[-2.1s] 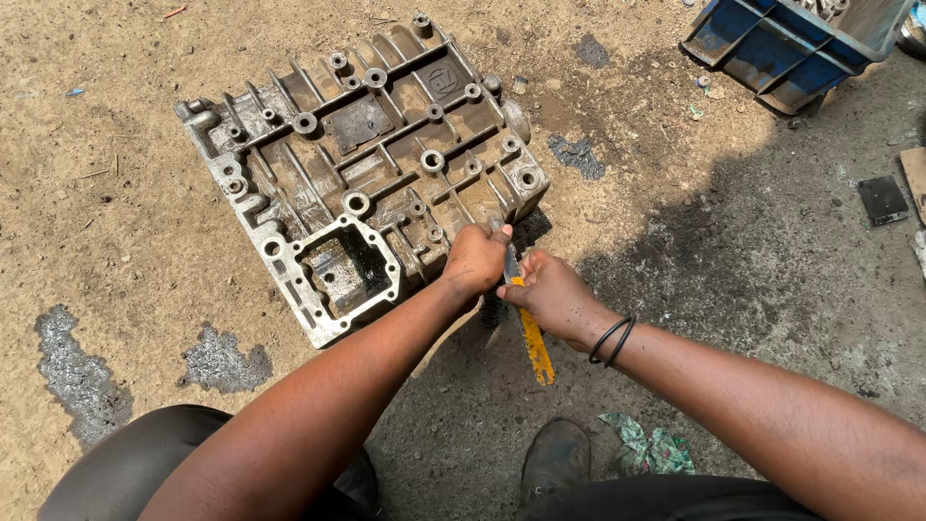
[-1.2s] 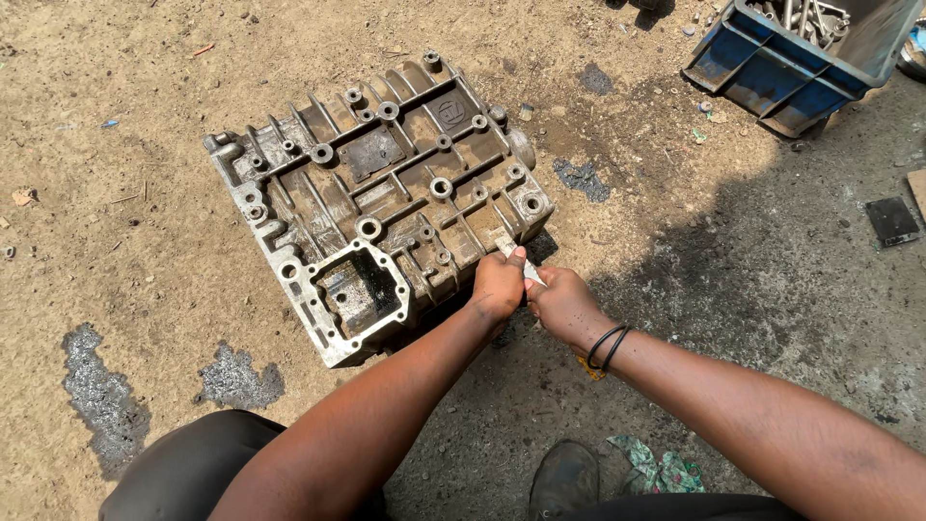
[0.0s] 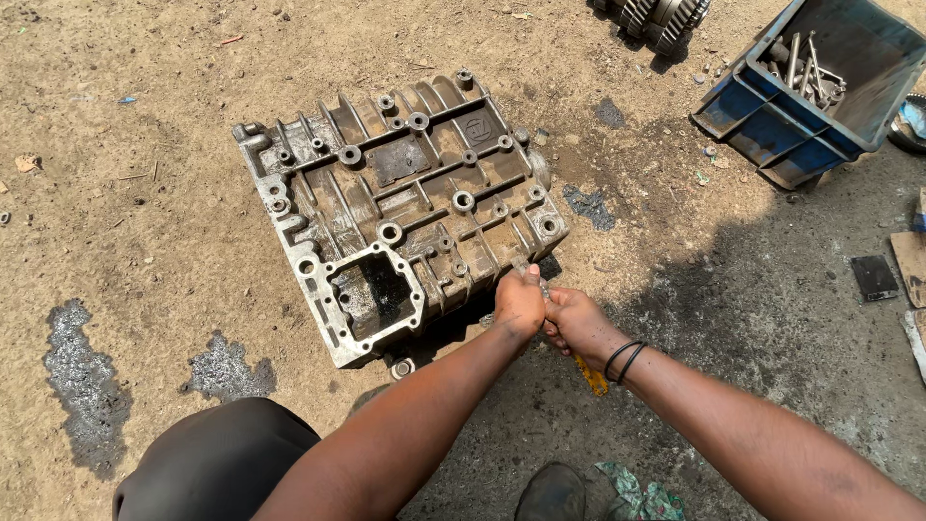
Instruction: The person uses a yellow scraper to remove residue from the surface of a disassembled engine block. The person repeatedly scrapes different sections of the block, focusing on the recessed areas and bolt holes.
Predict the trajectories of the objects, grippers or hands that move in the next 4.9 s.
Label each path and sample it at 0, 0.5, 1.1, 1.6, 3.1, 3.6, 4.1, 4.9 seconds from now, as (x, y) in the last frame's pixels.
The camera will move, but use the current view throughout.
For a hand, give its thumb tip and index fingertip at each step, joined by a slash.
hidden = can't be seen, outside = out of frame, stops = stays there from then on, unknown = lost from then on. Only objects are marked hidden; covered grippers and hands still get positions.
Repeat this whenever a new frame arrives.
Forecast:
left hand: (533, 266)/(537, 287) (539, 264)/(547, 287) (543, 255)/(554, 272) (541, 257)/(550, 278) (544, 250)/(552, 278) (546, 253)/(556, 277) (546, 251)/(556, 277) (542, 256)/(552, 287)
right hand: (540, 302)/(542, 316) (546, 308)/(539, 312) (550, 300)/(549, 301) (550, 301)/(549, 288) (550, 294)/(555, 282) (561, 299)/(554, 299) (554, 294)/(553, 289) (554, 305)/(551, 314)

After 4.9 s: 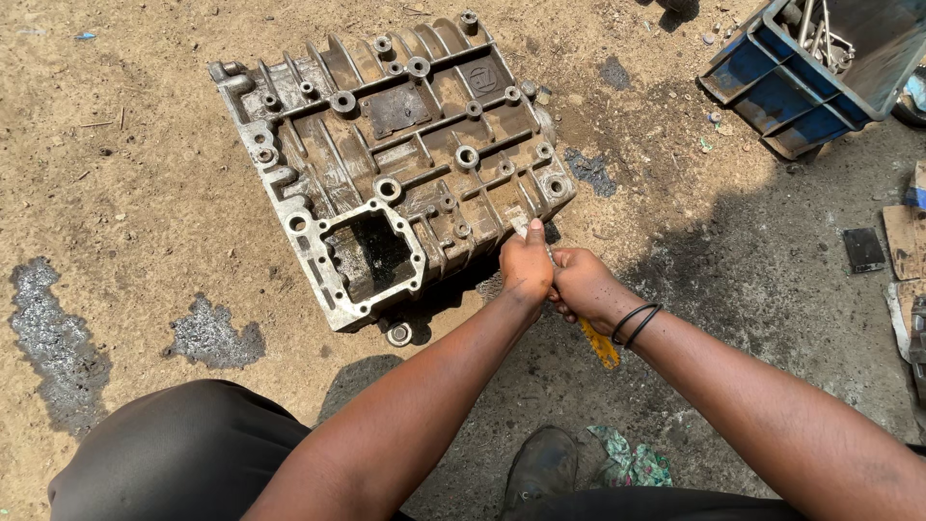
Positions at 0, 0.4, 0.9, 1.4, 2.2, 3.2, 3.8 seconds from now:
yellow scraper blade: (567, 292) (562, 273) (558, 275) (564, 275) (544, 241) (606, 213) (544, 105)
left hand: (534, 221)/(543, 253) (544, 210)/(552, 239) (534, 217)/(553, 237) (540, 214)/(556, 232) (516, 237)/(487, 240) (465, 234)/(470, 195) (487, 189)/(477, 189)
right hand: (545, 272)/(541, 281) (550, 260)/(548, 256) (548, 256)/(549, 245) (553, 259)/(553, 244) (530, 238)/(545, 239) (551, 218)/(555, 227) (509, 189)/(530, 205)

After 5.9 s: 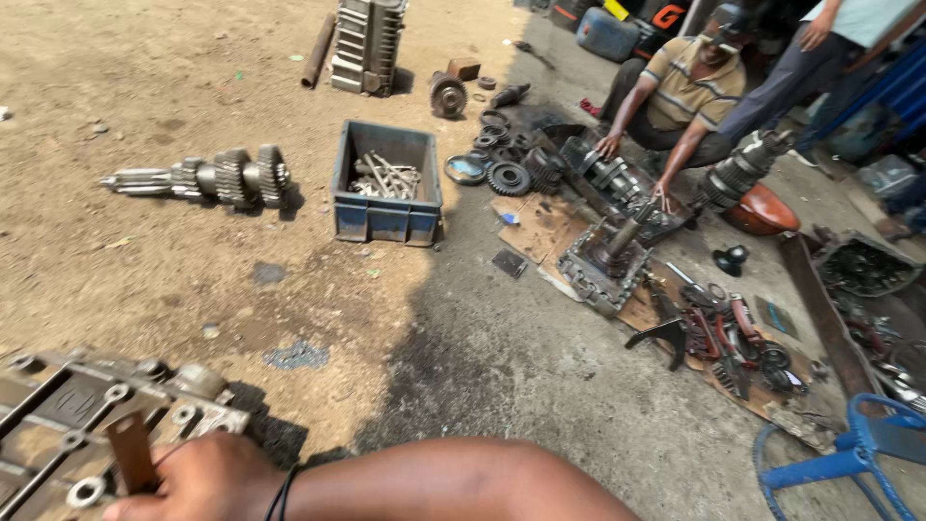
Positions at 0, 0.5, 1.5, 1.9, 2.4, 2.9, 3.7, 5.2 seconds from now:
yellow scraper blade: (135, 460) (238, 411) (255, 425) (258, 427) (267, 428) (268, 407) (276, 396) (246, 381)
left hand: outside/(111, 502) outside/(137, 498) outside/(153, 490) stops
right hand: (139, 494)/(174, 495) (203, 446)/(218, 437) (216, 465)/(225, 452) (225, 464)/(232, 453) (232, 460)/(237, 449) (241, 456)/(252, 450) (247, 443)/(261, 441) (238, 419)/(242, 422)

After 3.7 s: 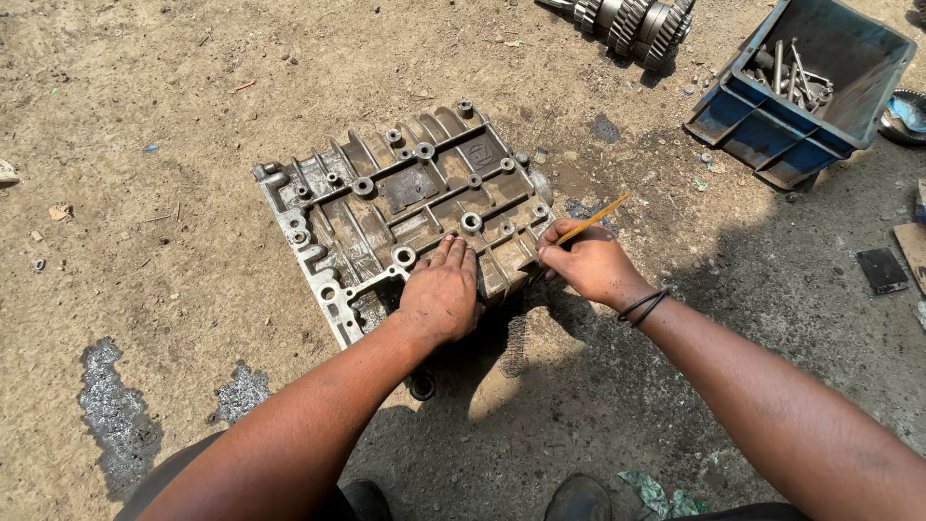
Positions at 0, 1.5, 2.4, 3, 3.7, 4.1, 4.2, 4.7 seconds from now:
yellow scraper blade: (580, 229) (562, 202) (573, 257) (567, 261) (565, 270) (569, 246) (562, 279) (571, 250)
right hand: (542, 252)/(548, 258) (542, 229)/(541, 234) (536, 253)/(550, 256) (533, 258)/(547, 264) (534, 254)/(555, 260) (536, 254)/(556, 260) (534, 261)/(549, 262) (540, 251)/(554, 255)

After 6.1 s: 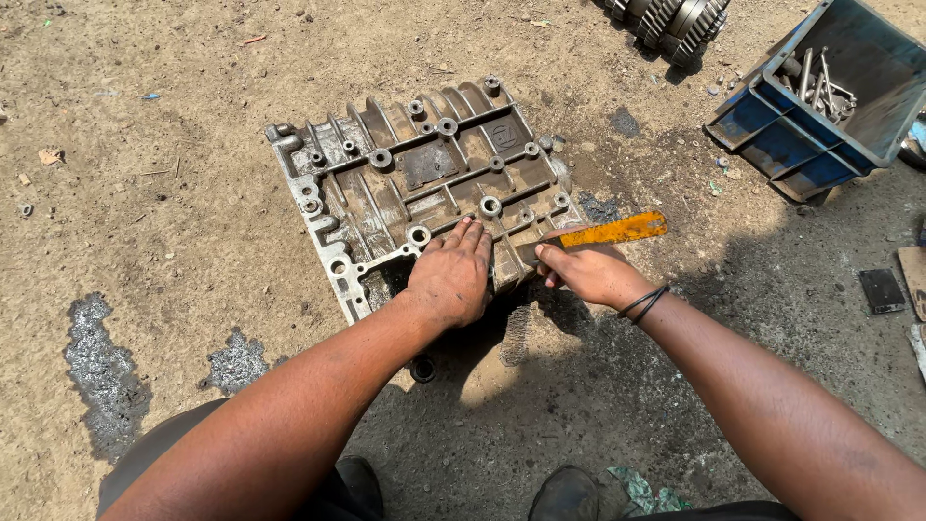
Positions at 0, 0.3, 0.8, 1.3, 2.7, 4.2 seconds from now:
yellow scraper blade: (590, 236) (588, 237) (570, 241) (566, 234) (586, 220) (589, 235)
right hand: (548, 244)/(556, 263) (553, 248)/(567, 265) (552, 249)/(561, 256) (555, 240)/(575, 252) (553, 246)/(561, 251) (547, 236)/(555, 238)

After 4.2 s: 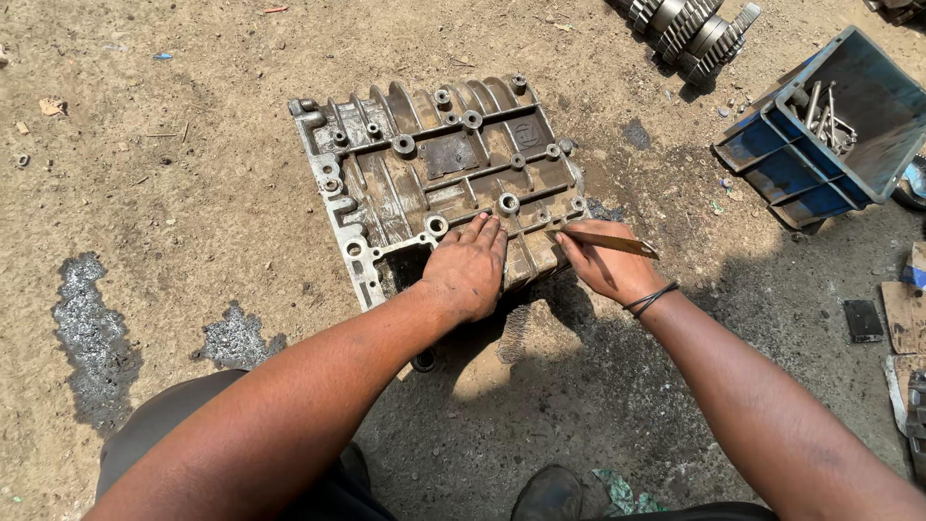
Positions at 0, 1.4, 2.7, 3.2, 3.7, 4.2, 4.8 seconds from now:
yellow scraper blade: (602, 242) (578, 338) (578, 350) (568, 350) (567, 322) (556, 320) (559, 320)
left hand: (480, 283)/(498, 227) (559, 328)/(555, 314) (568, 347)/(560, 333) (562, 348)/(549, 333) (554, 326)/(553, 312) stops
right hand: (561, 238)/(568, 242) (568, 291)/(559, 267) (550, 301)/(543, 272) (551, 300)/(537, 267) (544, 295)/(533, 260) (550, 304)/(543, 280) (546, 301)/(539, 264)

